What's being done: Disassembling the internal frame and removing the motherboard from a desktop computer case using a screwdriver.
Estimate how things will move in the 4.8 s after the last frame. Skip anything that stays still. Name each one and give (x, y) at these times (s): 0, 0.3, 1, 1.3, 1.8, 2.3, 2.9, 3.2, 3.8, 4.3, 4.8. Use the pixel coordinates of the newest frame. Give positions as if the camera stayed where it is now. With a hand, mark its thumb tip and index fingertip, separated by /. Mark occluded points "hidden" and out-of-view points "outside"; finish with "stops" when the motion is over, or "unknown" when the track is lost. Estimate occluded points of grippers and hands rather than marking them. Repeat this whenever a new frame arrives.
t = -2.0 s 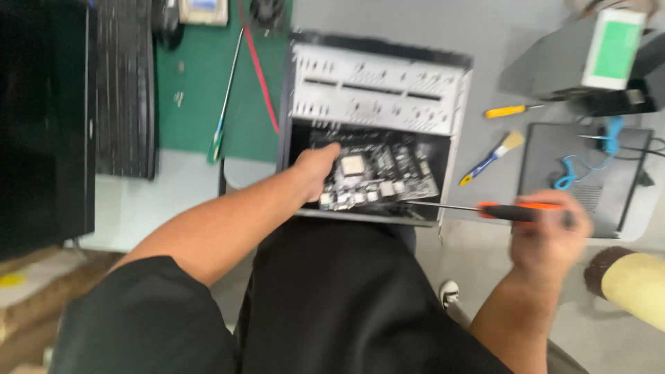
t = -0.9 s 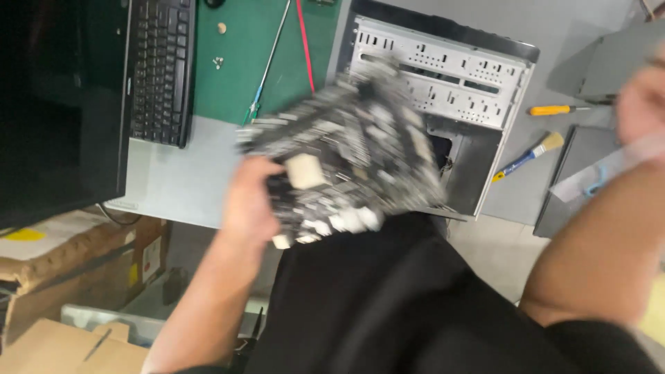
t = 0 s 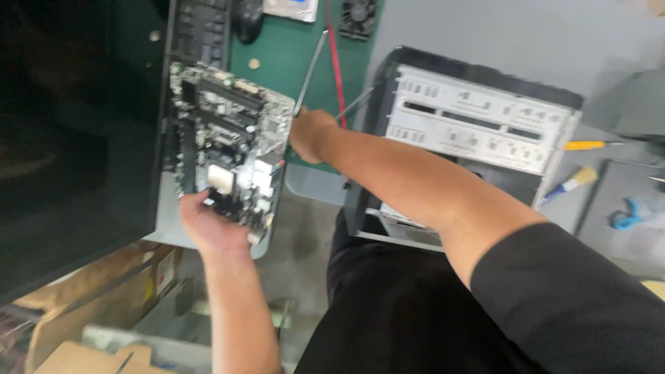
black motherboard: (231, 148) (243, 141) (279, 138) (289, 123) (296, 103) (293, 103) (296, 108) (297, 92) (303, 107) stops
orange and black screwdriver: (327, 122) (339, 118) (368, 114) (368, 114) (365, 118) (364, 122) (367, 119) (323, 120) (556, 212) (536, 244) (536, 240)
desktop computer case: (462, 151) (462, 151) (462, 151) (462, 151) (462, 151) (462, 151) (462, 151) (462, 151) (462, 151) (477, 162) (492, 162)
green-handled long screwdriver: (308, 83) (315, 97) (344, 89) (344, 96) (344, 95) (345, 99) (349, 104) (355, 106) stops
left hand: (204, 184)/(212, 171) (216, 172)/(225, 164) (259, 161)/(255, 166) (271, 151)/(262, 157) (281, 137)/(274, 141) (286, 138)/(285, 155) (286, 142)/(286, 166) (285, 135)/(275, 158) (420, 167)/(391, 137) (424, 158)/(408, 131) (434, 175)/(425, 137)
right hand: (314, 147)/(311, 140) (317, 147)/(320, 140) (354, 146)/(351, 144) (360, 147)/(356, 147) (362, 152)/(346, 135) (363, 159)/(344, 134) (355, 156)/(350, 147) (305, 159)/(305, 153) (589, 238)/(543, 192) (588, 240)/(553, 236) (579, 234)/(552, 234)

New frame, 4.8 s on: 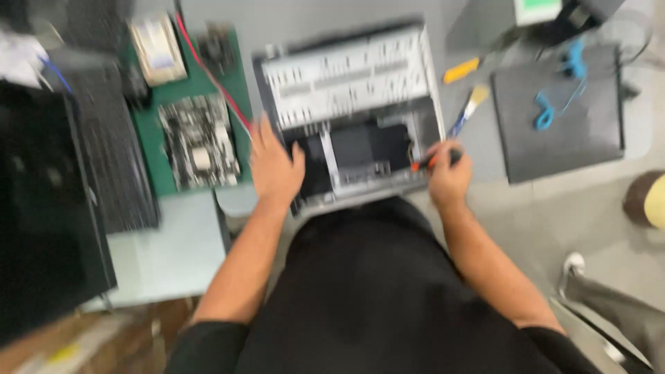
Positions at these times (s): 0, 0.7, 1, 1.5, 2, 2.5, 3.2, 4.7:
orange and black screwdriver: (421, 165) (490, 190) (486, 181) (496, 161) (433, 118) (434, 130) (451, 123) (447, 114)
metal I/O shield plate: hidden hidden (376, 147) (328, 108) (199, 192) (146, 165) (143, 131) (141, 145)
left hand: (296, 146)/(269, 119) (349, 182)/(356, 160) (364, 158)/(361, 157) (345, 136)/(348, 130) (202, 197)/(210, 203) (146, 181)/(147, 177) (138, 145)/(136, 144) (130, 150)/(128, 151)
right hand: (448, 143)/(432, 154) (537, 170)/(518, 186) (529, 163)/(504, 177) (552, 113)/(510, 130) (488, 88)/(463, 106) (486, 118)/(456, 130) (494, 118)/(473, 125) (504, 114)/(467, 112)

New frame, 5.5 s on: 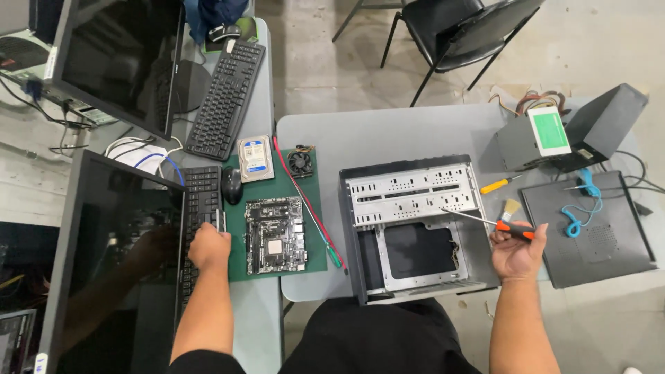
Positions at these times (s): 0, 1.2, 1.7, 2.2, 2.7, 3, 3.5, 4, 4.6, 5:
orange and black screwdriver: (498, 224) (497, 234) (486, 240) (481, 249) (483, 254) (475, 254) (475, 246) (471, 246) (474, 245) (480, 241)
metal I/O shield plate: (221, 229) (238, 237) stops
left hand: (221, 234)/(211, 236) (406, 275)/(398, 265) (418, 272)/(385, 244) (389, 236)/(377, 239) (418, 254)/(390, 238) (399, 265)/(385, 249) (395, 240)/(379, 239) (400, 238)/(383, 239) (406, 246)/(377, 241) (407, 239)/(407, 232)
right hand: (546, 225)/(514, 228) (548, 234)/(522, 231) (526, 233)/(506, 233) (505, 240)/(489, 244) (502, 249)/(488, 247) (494, 249)/(481, 247) (507, 244)/(488, 239) (503, 246)/(488, 239) (507, 244)/(492, 240) (519, 237)/(501, 236)

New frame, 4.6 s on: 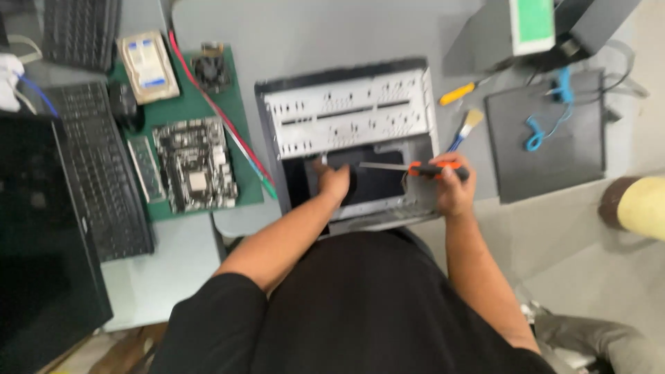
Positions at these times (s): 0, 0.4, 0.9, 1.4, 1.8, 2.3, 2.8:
orange and black screwdriver: (414, 168) (421, 163) (443, 154) (458, 154) (450, 144) (449, 184) (449, 224)
desktop computer case: (349, 148) (349, 148) (351, 155) (365, 154) (375, 134) (397, 111) (408, 146)
left hand: (347, 168)/(317, 163) (337, 167)/(338, 157) (298, 223)/(288, 200) (358, 226)/(322, 174) (376, 237)/(404, 193) (388, 234)/(427, 224) (378, 233)/(406, 214)
right hand: (448, 167)/(434, 161) (461, 159)/(444, 156) (493, 153)/(460, 158) (505, 149)/(473, 155) (486, 141)/(463, 148) (426, 130)/(423, 124) (461, 234)/(451, 225)

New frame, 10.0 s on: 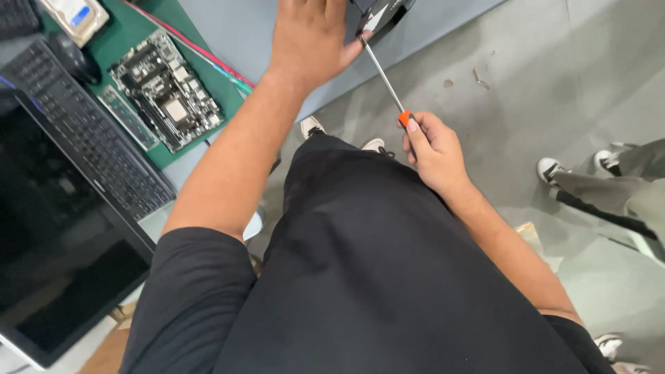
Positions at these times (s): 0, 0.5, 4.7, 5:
orange and black screwdriver: (403, 113) (397, 116) (390, 89) (417, 71)
right hand: (411, 122)/(399, 130) (401, 126)/(399, 133) (391, 103)/(395, 96) (414, 83)/(422, 78)

